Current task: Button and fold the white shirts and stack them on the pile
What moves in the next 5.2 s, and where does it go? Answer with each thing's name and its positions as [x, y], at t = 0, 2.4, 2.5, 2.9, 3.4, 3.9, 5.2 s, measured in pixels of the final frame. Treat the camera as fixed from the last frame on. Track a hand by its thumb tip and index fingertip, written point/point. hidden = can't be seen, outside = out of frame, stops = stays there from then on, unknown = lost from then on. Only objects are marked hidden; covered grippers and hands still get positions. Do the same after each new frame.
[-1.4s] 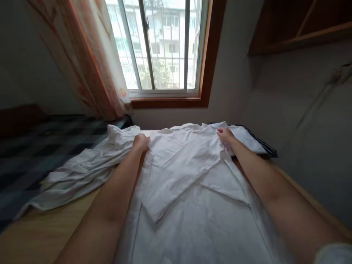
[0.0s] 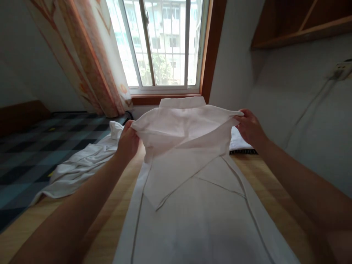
white collared shirt: [190, 180] [185, 168] [185, 168] [185, 168] [184, 169] [183, 169] [183, 173]
left hand: [139, 126]/[136, 127] [146, 143]/[145, 142] [146, 148]/[144, 144] [161, 197]/[167, 180] [164, 197]/[164, 189] [170, 197]/[171, 179] [213, 219]/[214, 196]
right hand: [234, 118]/[239, 114] [219, 135]/[221, 126] [219, 140]/[217, 129] [221, 190]/[204, 174] [212, 183]/[203, 176] [210, 180]/[202, 174] [212, 181]/[206, 178]

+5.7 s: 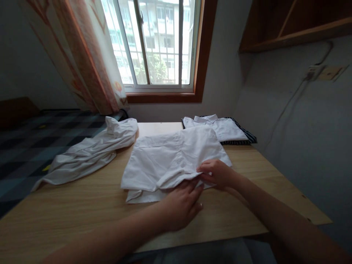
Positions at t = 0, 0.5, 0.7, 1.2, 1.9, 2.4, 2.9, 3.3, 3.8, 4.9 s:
white collared shirt: [175, 160] [176, 158] [176, 159] [175, 159] [176, 160] [176, 161] [178, 172] stops
left hand: [203, 207]/[209, 188] [178, 193]/[180, 168] [179, 194]/[185, 174] [172, 184]/[175, 182] [174, 183]/[183, 176] [181, 202]/[186, 178] [156, 161]/[158, 155] [161, 168]/[160, 156] [161, 169]/[160, 156] [176, 150]/[175, 144]
right hand: [202, 175]/[199, 175] [204, 177]/[199, 176] [203, 177]/[200, 177] [204, 181]/[202, 182] [198, 181]/[200, 185] [188, 187]/[182, 170] [188, 205]/[181, 180] [188, 178]/[184, 165] [189, 146]/[191, 139] [190, 142]/[193, 135]

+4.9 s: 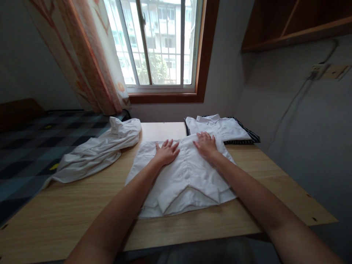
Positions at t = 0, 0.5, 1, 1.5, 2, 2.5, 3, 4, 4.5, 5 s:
left hand: [180, 149]/[179, 143] [179, 149]/[177, 143] [171, 147]/[165, 141] [157, 145]/[151, 140] [157, 148]/[159, 142] [159, 172]/[155, 158] [160, 173]/[159, 159] [157, 170]/[153, 158] [160, 171]/[161, 163] [171, 190]/[170, 169]
right hand: [194, 141]/[196, 135] [182, 146]/[181, 141] [189, 142]/[191, 136] [203, 139]/[207, 134] [203, 139]/[207, 135] [203, 139]/[206, 135] [188, 154]/[187, 145] [224, 162]/[219, 154] [189, 175]/[186, 165] [191, 175]/[188, 164]

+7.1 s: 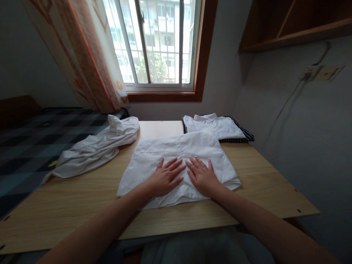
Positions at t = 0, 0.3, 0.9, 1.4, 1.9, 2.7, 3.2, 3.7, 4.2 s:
white collared shirt: [178, 167] [178, 167] [178, 167] [178, 167] [178, 167] [180, 168] [183, 172] [177, 176] [171, 169]
right hand: [188, 172]/[185, 162] [192, 173]/[191, 162] [214, 166]/[217, 156] [191, 154]/[191, 146] [185, 141]/[186, 135] [199, 136]/[201, 134] [209, 134]/[211, 134] [217, 159]/[220, 160] [206, 253]/[182, 227]

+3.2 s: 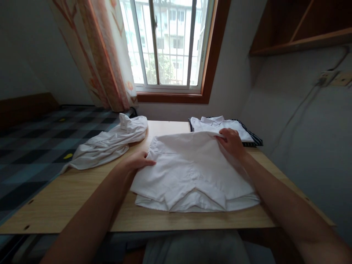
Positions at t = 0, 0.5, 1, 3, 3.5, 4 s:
white collared shirt: [193, 170] [187, 173] [180, 167] [171, 180] [173, 176] [175, 180]
right hand: [218, 136]/[219, 136] [226, 160]/[229, 162] [215, 249]/[191, 223] [211, 147]/[212, 155] [216, 145]/[218, 152] [219, 155]/[217, 158]

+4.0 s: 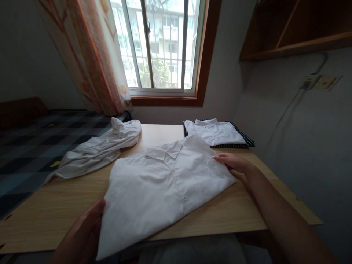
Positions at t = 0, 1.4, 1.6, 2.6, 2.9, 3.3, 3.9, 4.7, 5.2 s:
white collared shirt: [167, 187] [220, 117] [215, 131] stops
crumpled white shirt: [100, 149] [100, 149] [100, 149] [100, 149] [100, 149] [100, 149] [97, 150] [138, 183] [151, 190]
left hand: [109, 195]/[121, 191] [192, 121]/[189, 120] [190, 135]/[188, 134] [197, 141]/[194, 136] [197, 141]/[194, 135] [177, 140]/[176, 133] [131, 146]/[131, 143] [177, 168]/[179, 167] [158, 175]/[159, 166]

